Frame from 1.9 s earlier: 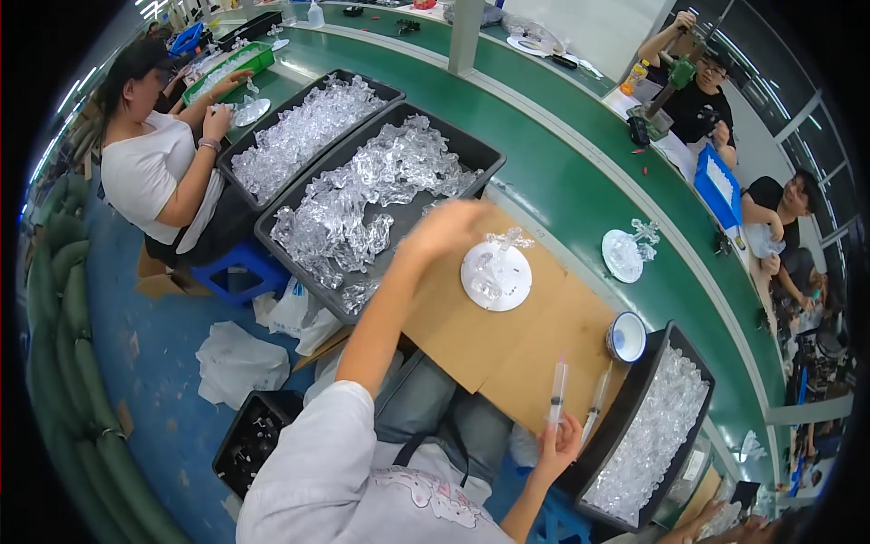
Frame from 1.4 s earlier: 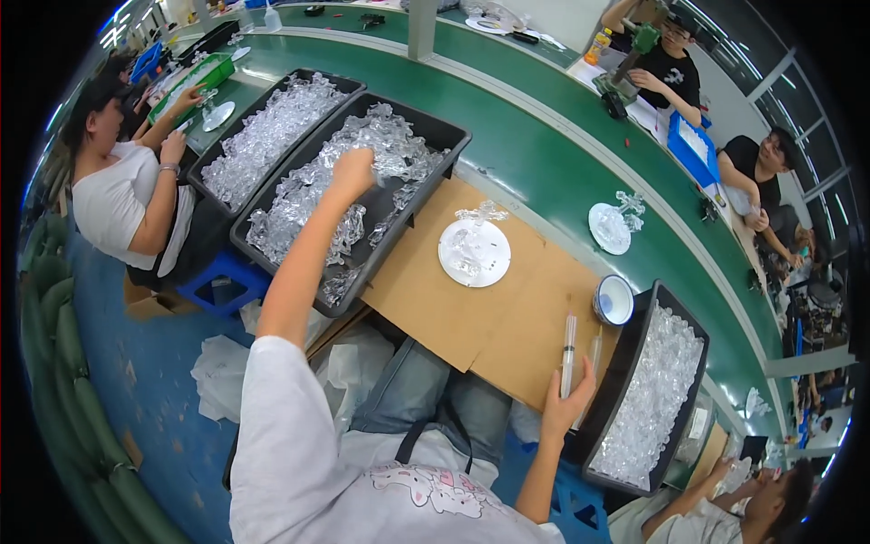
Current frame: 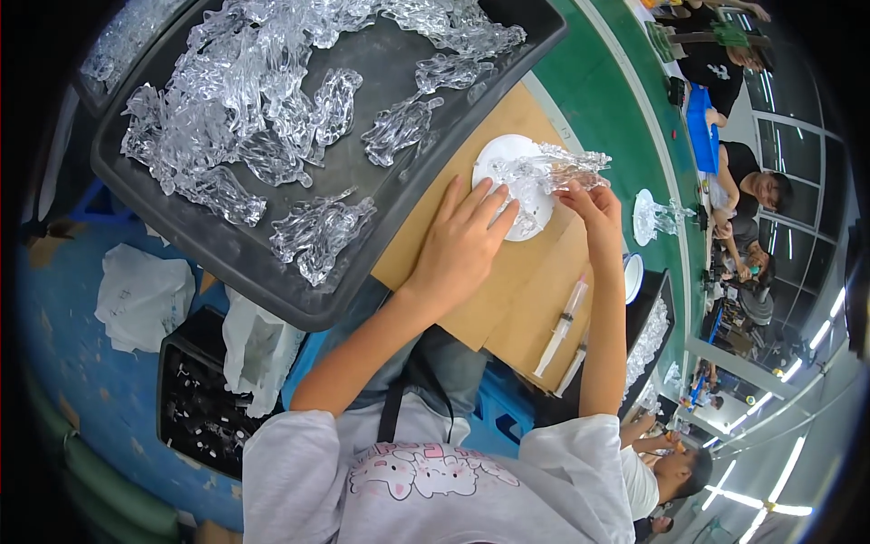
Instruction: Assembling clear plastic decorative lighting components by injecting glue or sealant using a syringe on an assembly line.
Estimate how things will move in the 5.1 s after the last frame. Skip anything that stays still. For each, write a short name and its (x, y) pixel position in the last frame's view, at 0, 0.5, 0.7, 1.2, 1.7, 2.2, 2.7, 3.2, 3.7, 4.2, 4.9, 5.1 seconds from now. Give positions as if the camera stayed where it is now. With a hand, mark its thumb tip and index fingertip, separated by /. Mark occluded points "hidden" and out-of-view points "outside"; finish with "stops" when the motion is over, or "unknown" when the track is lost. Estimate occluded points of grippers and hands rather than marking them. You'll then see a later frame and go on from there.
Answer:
white round base with clear cross ornament: (517, 185) (517, 185) (517, 185) (517, 185) (517, 185) (517, 185) (496, 166) (510, 206) (498, 235) (488, 236) (504, 230) (536, 239)
tall clear plastic figurine: (565, 174) (563, 190) (564, 188) (571, 181) (558, 179) (553, 182) hidden hidden hidden hidden hidden (565, 229)
small clear plastic figurine: hidden hidden hidden hidden hidden hidden (615, 328) (638, 355) (539, 272) (517, 246) (532, 260) (565, 274)
left hand: (491, 232)/(514, 204) (493, 233)/(511, 204) (494, 233)/(512, 204) (492, 234)/(511, 204) (490, 234)/(507, 205) (475, 234)/(488, 207) (519, 136)/(517, 116) (546, 174)/(540, 158) (529, 211)/(514, 201) (515, 225)/(506, 202) (522, 205)/(521, 179) (567, 209)/(566, 178)
right hand: (574, 183)/(566, 181) (565, 196)/(572, 181) (564, 193)/(573, 177) (580, 190)/(572, 183) (559, 192)/(565, 181) (636, 266)/(642, 253) (609, 329)/(619, 322) (649, 358)/(644, 348) (543, 280)/(545, 269) (511, 256)/(518, 247) (544, 338)/(571, 321) (540, 345)/(560, 329)

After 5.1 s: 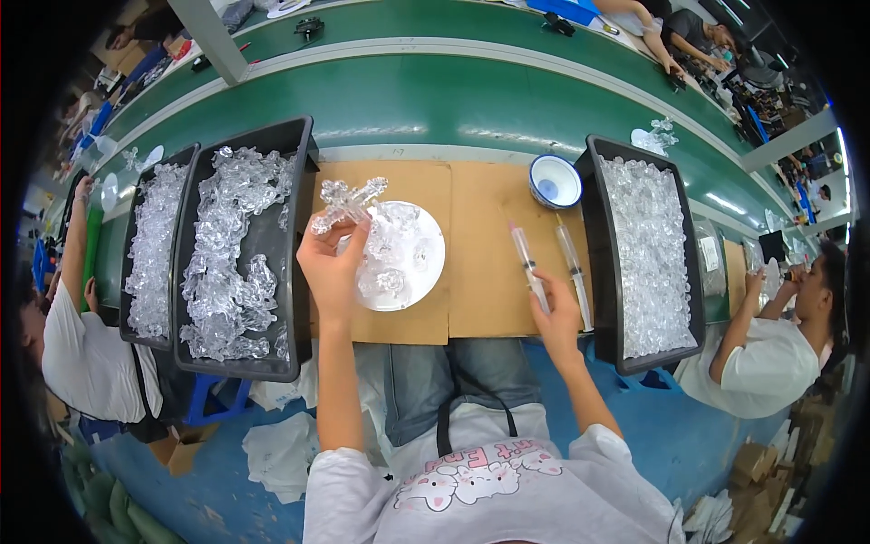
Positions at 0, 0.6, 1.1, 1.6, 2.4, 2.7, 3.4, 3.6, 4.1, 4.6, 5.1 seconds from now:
white round base with clear cross ornament: (390, 249) (378, 250) (373, 272) (373, 278) (379, 282) (378, 284) (381, 286) (383, 284) (377, 294) (402, 279) (374, 299)
syringe with pink needle hub: (529, 267) (575, 302) (589, 320) (590, 332) (593, 334) (592, 335) (592, 337) (594, 337) (610, 318) (570, 236) (603, 305)
tall clear plastic figurine: (401, 224) (389, 207) (390, 238) (392, 244) (398, 247) (396, 249) (399, 252) (401, 250) (401, 263) (432, 248) (407, 273)
small clear plastic figurine: (421, 252) (415, 270) (417, 305) (419, 317) (426, 317) (425, 319) (429, 322) (430, 321) (423, 325) (446, 312) (427, 339)
left hand: (366, 223)/(349, 211) (345, 217)/(335, 195) (339, 239)/(317, 208) (347, 244)/(324, 209) (355, 245)/(330, 208) (353, 249)/(329, 212) (353, 253)/(331, 213) (356, 251)/(332, 211) (356, 257)/(331, 224) (387, 243)/(367, 216) (347, 265)/(319, 225)
right hand: (533, 300)/(539, 275) (628, 331)/(621, 322) (664, 347)/(642, 350) (657, 355)/(640, 359) (651, 355)/(642, 356) (650, 361)/(641, 357) (648, 360)/(642, 359) (648, 359)/(642, 358) (658, 339)/(656, 339) (612, 283)/(622, 236) (651, 315)/(646, 317)

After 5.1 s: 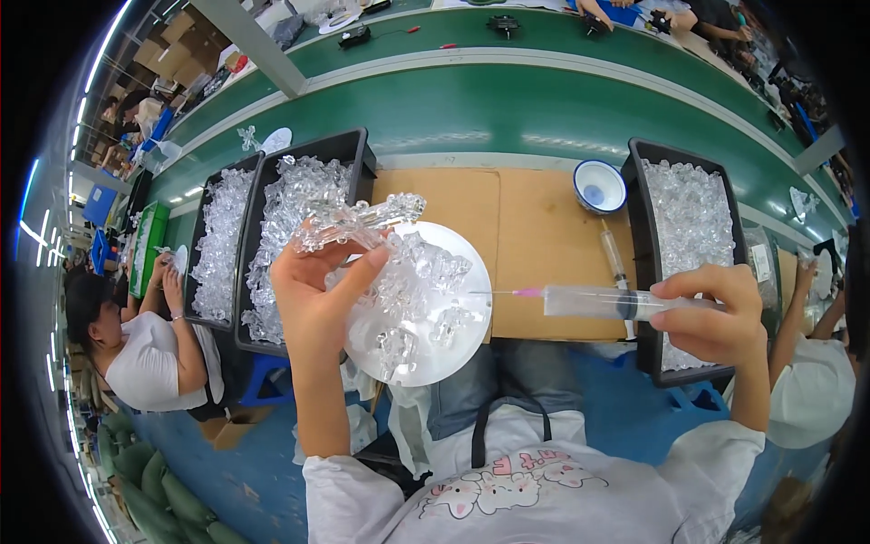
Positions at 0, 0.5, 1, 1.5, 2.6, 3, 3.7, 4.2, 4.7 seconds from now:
white round base with clear cross ornament: (406, 290) (412, 296) (413, 294) (414, 297) (415, 301) (416, 300) (409, 287) (456, 172) (482, 89)
syringe with pink needle hub: (618, 305) (614, 313) (613, 320) (613, 340) (613, 347) (618, 345) (629, 313) (626, 306) (573, 293)
tall clear plastic figurine: (435, 268) (430, 280) (431, 279) (428, 286) (437, 287) (449, 279) (458, 258) hidden hidden
small clear plastic figurine: (447, 326) (451, 338) (451, 336) (449, 340) (457, 343) (465, 339) (471, 315) hidden hidden
left hand: (381, 259)/(359, 225) (376, 271)/(353, 230) (377, 271)/(351, 227) (367, 277)/(346, 238) (379, 281)/(359, 242) (398, 274)/(376, 235) (409, 252)/(391, 230) (444, 166)/(434, 158) (478, 96)/(465, 86)
right hand: (674, 320)/(663, 319) (664, 331)/(655, 331) (660, 345)/(656, 342) (662, 361)/(658, 370) (667, 374)/(660, 384) (667, 375)/(663, 384) (682, 344)/(679, 339) (634, 351)/(649, 329) (580, 332)/(593, 315)

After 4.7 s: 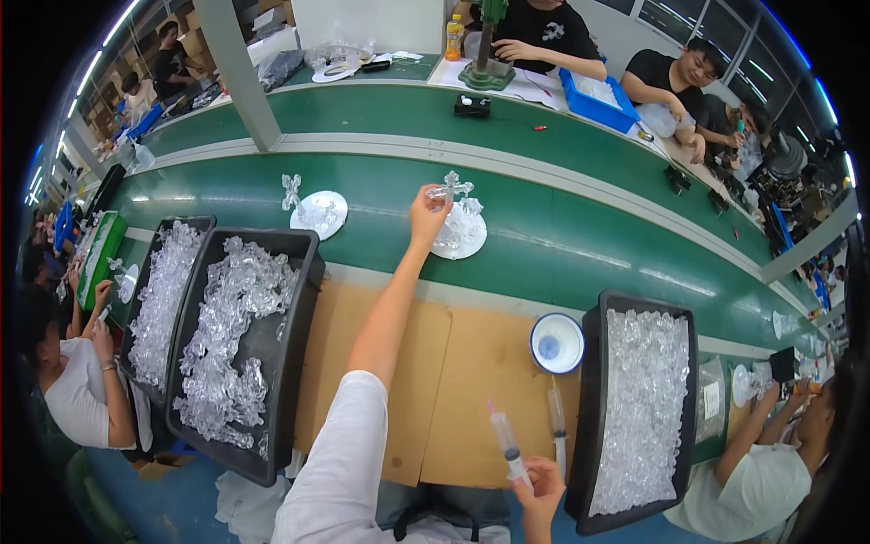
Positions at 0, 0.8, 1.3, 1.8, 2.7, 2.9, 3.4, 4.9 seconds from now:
white round base with clear cross ornament: (455, 224) (490, 255) stops
white round base with clear cross ornament: (317, 214) (348, 205) (394, 359) (395, 355) (400, 364) (405, 360) (394, 366) (394, 366)
syringe with pink needle hub: (510, 449) (513, 449) (526, 428) (524, 405) hidden hidden (535, 409) (535, 409)
tall clear plastic figurine: hidden hidden hidden hidden (460, 359) (447, 342) (434, 348) (447, 345)
left hand: (452, 204)/(441, 190) (333, 181)/(325, 175) (386, 337)/(394, 313) (262, 300)/(263, 283) (378, 383)/(367, 359) (388, 378)/(379, 349) stops
right hand: (512, 480)/(528, 465) (516, 478)/(530, 465) (529, 453)/(540, 441) (529, 435)/(539, 413) (460, 356)/(463, 349) (448, 338)/(454, 334) (438, 348)/(451, 338) (453, 347)/(466, 343)

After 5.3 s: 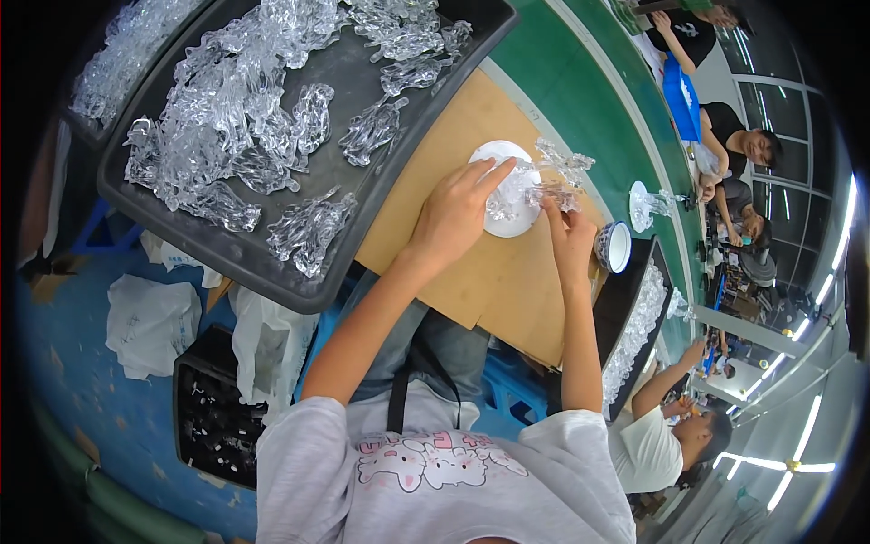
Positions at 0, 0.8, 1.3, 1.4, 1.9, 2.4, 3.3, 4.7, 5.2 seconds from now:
white round base with clear cross ornament: (508, 186) (508, 186) (508, 186) (508, 186) (508, 186) (508, 186) (508, 186) (504, 197) (527, 210)
small clear plastic figurine: hidden hidden hidden hidden hidden (601, 328) (525, 271) (509, 224) (533, 233)
left hand: (481, 192)/(511, 162) (480, 194)/(513, 163) (477, 195)/(511, 162) (481, 194)/(515, 162) (467, 203)/(497, 170) (457, 260)/(474, 230) (517, 274)/(519, 271) (511, 166)/(512, 151) (535, 156)/(531, 138)
right hand: (547, 201)/(550, 201) (562, 204)/(555, 204) (543, 200)/(548, 197) (546, 200)/(550, 195) (639, 318)/(642, 312) (596, 328)/(604, 324) (529, 283)/(538, 264) (529, 255)/(547, 238) (556, 314)/(573, 298)

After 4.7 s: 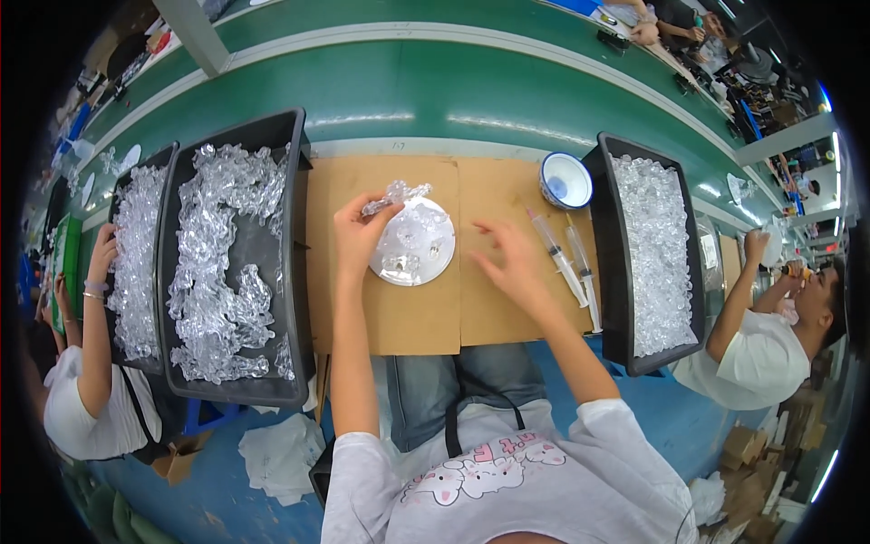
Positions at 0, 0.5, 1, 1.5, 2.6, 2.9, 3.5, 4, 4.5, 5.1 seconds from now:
white round base with clear cross ornament: (409, 237) (397, 250) (388, 256) (376, 298) (371, 331) (373, 335) (373, 347) (384, 345) (428, 342) (437, 345)
syringe with pink needle hub: (557, 256) (554, 255) (593, 300) (606, 336) (617, 378) (621, 382) (620, 383) (626, 357) (640, 313) (622, 332)
tall clear plastic figurine: hidden (421, 227) (404, 218) (406, 242) (402, 296) (406, 304) (399, 319) (419, 313) (476, 309) (491, 316)
small clear plastic figurine: (435, 250) (429, 256) (431, 262) (437, 309) (431, 355) (433, 363) (433, 368) (437, 361) (473, 362) (485, 367)
left hand: (396, 209)/(390, 197) (368, 209)/(357, 199) (330, 207)/(318, 197) (308, 209)/(286, 187) (291, 245)/(261, 214) (290, 251)/(266, 220) (296, 262)/(270, 228) (328, 264)/(304, 234) (376, 279)/(349, 249) (385, 279)/(353, 249)
right hand: (481, 257)/(482, 232) (559, 282)/(562, 258) (605, 333)/(615, 316) (653, 361)/(654, 359) (686, 391)/(661, 409) (681, 393)/(671, 414) (681, 399)/(673, 411) (674, 374)/(670, 379) (672, 338)/(673, 347) (657, 350)/(655, 351)

